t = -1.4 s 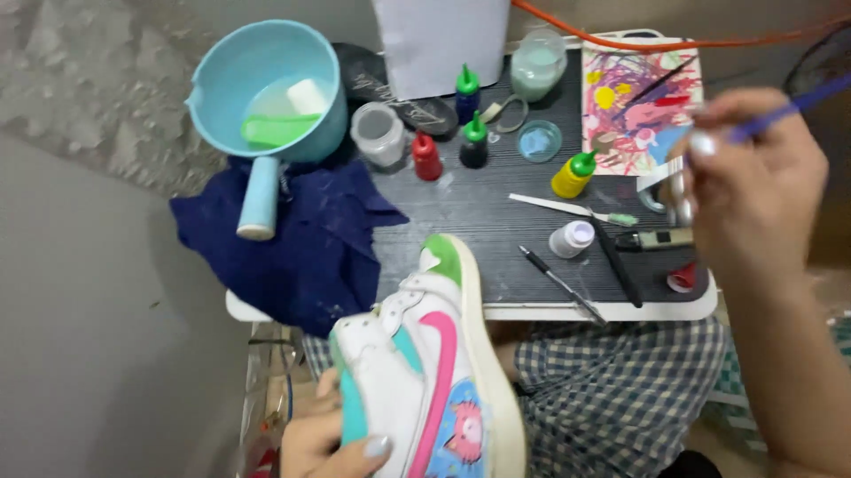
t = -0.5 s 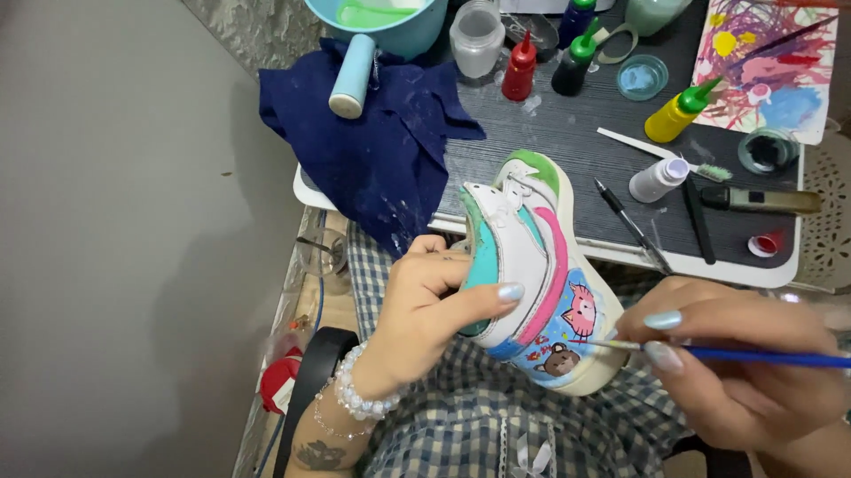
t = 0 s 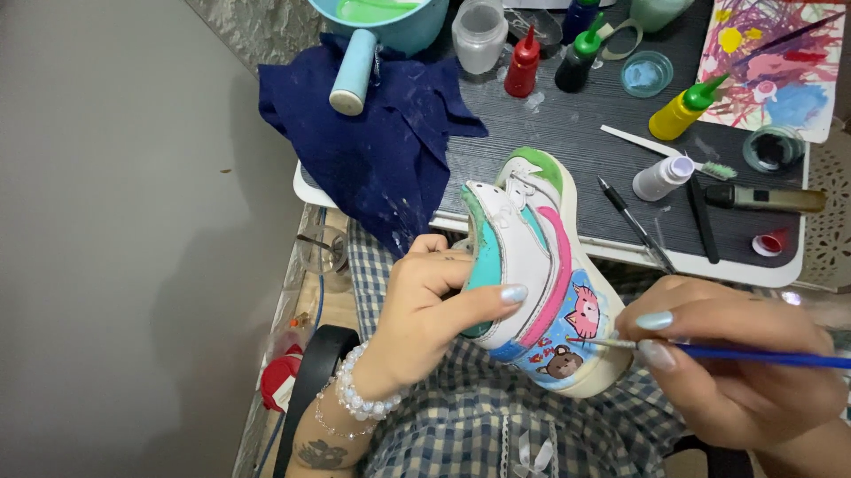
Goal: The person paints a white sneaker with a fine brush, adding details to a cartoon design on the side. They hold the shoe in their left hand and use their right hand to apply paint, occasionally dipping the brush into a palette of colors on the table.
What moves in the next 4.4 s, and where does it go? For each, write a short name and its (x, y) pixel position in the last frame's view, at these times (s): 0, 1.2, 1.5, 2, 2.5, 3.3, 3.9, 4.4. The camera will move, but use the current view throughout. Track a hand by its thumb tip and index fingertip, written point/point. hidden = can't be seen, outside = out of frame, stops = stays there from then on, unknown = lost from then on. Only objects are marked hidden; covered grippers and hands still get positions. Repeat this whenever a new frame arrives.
right hand: (656, 349)/(650, 317) (656, 347)/(644, 333) (660, 357)/(653, 349) (651, 356)/(637, 342) (660, 352)/(653, 359) (657, 353)/(642, 343) (659, 353)/(646, 340) (665, 356)/(654, 353)

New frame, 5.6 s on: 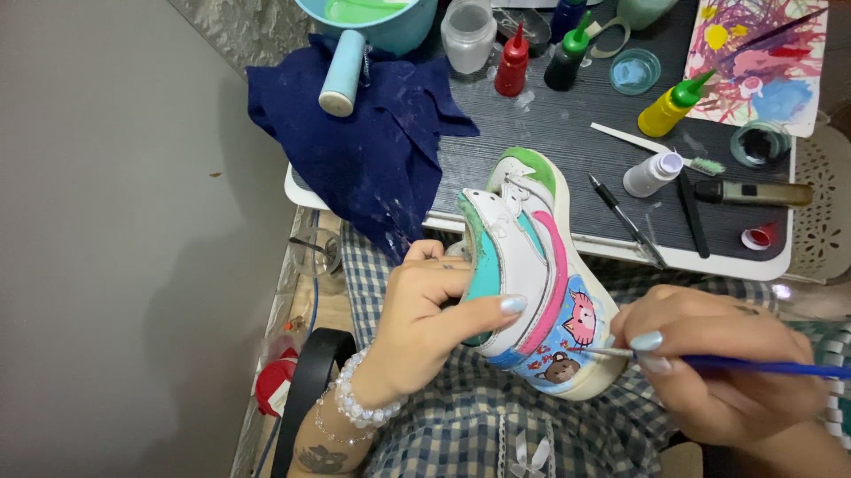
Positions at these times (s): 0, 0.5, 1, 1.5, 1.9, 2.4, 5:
white painted sneaker: (541, 283) (540, 284) (540, 284) (540, 283) (542, 284) (530, 285) (525, 240)
fine blue-handled paintbrush: (713, 361) (709, 361) (709, 363) (708, 363) (710, 358) outside hidden
left hand: (516, 305)/(454, 332) (516, 308)/(455, 336) (516, 310)/(463, 340) (514, 309)/(471, 340) (518, 311)/(472, 342) (498, 316)/(471, 343) (486, 248)/(441, 277)
right hand: (649, 353)/(644, 342) (646, 353)/(639, 337) (646, 358)/(639, 343) (644, 357)/(637, 341) (644, 353)/(637, 332) outside unknown

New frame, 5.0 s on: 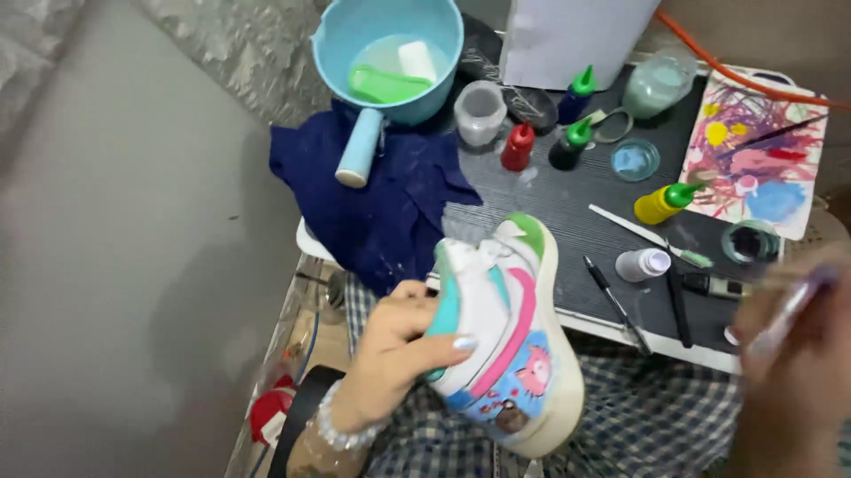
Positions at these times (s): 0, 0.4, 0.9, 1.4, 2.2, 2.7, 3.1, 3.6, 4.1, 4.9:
white painted sneaker: (508, 340) (515, 341) (526, 334) (598, 307) (637, 301) (635, 310) (636, 313) (637, 317) (637, 319) (634, 326)
fine blue-handled paintbrush: hidden (708, 443) (714, 439) (723, 467) outside outside outside outside outside outside
left hand: (471, 345)/(430, 365) (492, 339)/(437, 364) (511, 313)/(436, 338) (628, 239)/(521, 258) (671, 205)/(571, 235) (674, 214)/(567, 240) (669, 217)/(566, 248) (669, 225)/(568, 256) (671, 227)/(567, 257) (665, 237)/(564, 268)

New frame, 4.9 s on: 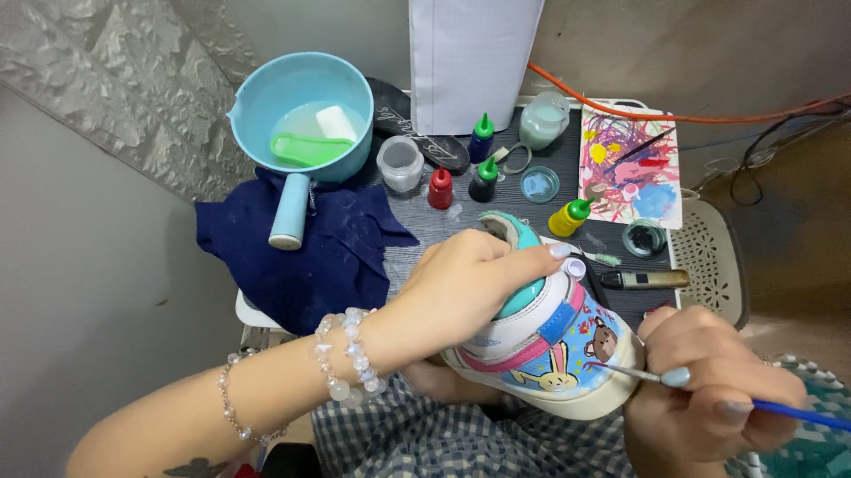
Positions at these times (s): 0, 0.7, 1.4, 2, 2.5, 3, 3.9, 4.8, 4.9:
fine blue-handled paintbrush: (738, 398) (734, 398) (729, 410) (731, 406) (732, 396) (735, 391) (727, 391) stops
right hand: (731, 394)/(697, 385) (718, 386)/(681, 392) (724, 400)/(696, 385) (726, 398)/(696, 389) (726, 384)/(685, 393) (722, 379)/(688, 385) (708, 382)/(685, 372) (703, 385)/(682, 375) (709, 378)/(679, 379)

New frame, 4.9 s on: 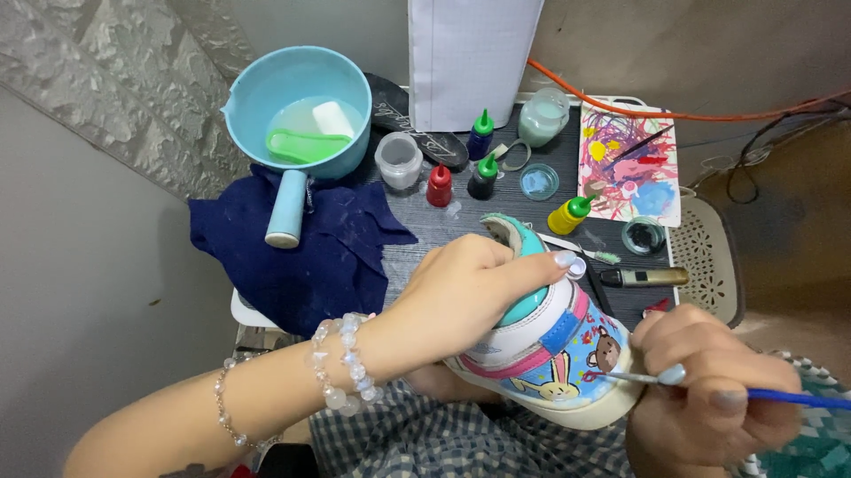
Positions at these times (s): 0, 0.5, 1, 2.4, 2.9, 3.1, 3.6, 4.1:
white painted sneaker: (551, 337) (549, 339) (491, 345) (436, 330) (437, 329) (437, 330) (474, 339) (538, 341)
fine blue-handled paintbrush: (734, 392) (738, 380) (779, 144) (732, 136) (742, 134) (733, 138) (738, 149) (726, 391)
left hand: (560, 259)/(483, 297) (560, 262)/(478, 297) (466, 280)/(447, 328) (391, 307)/(411, 346) (392, 306)/(402, 348) (393, 304)/(410, 341) (438, 296)/(414, 333) (530, 269)/(473, 325)
right hand: (719, 378)/(686, 378) (730, 362)/(701, 370) (711, 127)/(716, 127) (694, 140)/(687, 154) (704, 141)/(698, 149) (694, 144)/(690, 153) (731, 145)/(727, 148) (789, 395)/(742, 384)

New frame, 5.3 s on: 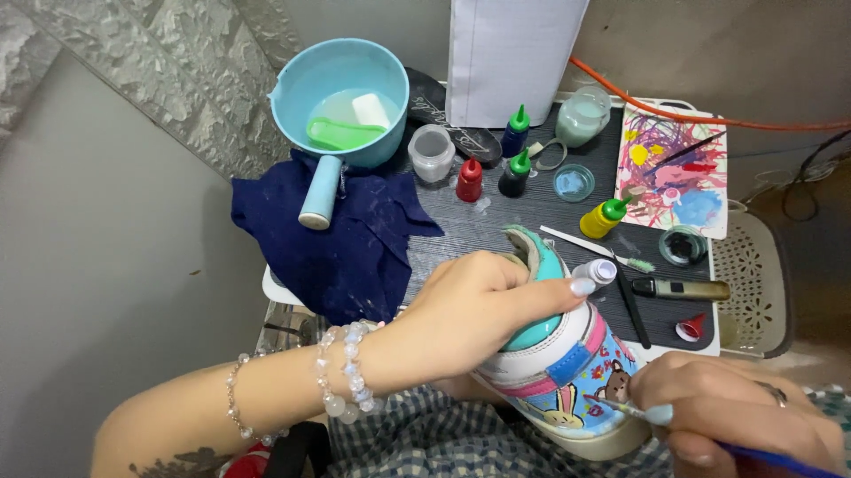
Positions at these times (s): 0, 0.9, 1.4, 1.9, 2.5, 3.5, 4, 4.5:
right hand: (679, 420)/(672, 430) (679, 417)/(690, 453) (686, 407)/(675, 436) (700, 400)/(665, 423) (689, 397)/(661, 423) (702, 413)/(672, 432) (712, 438)/(687, 455) (762, 409)/(795, 416)

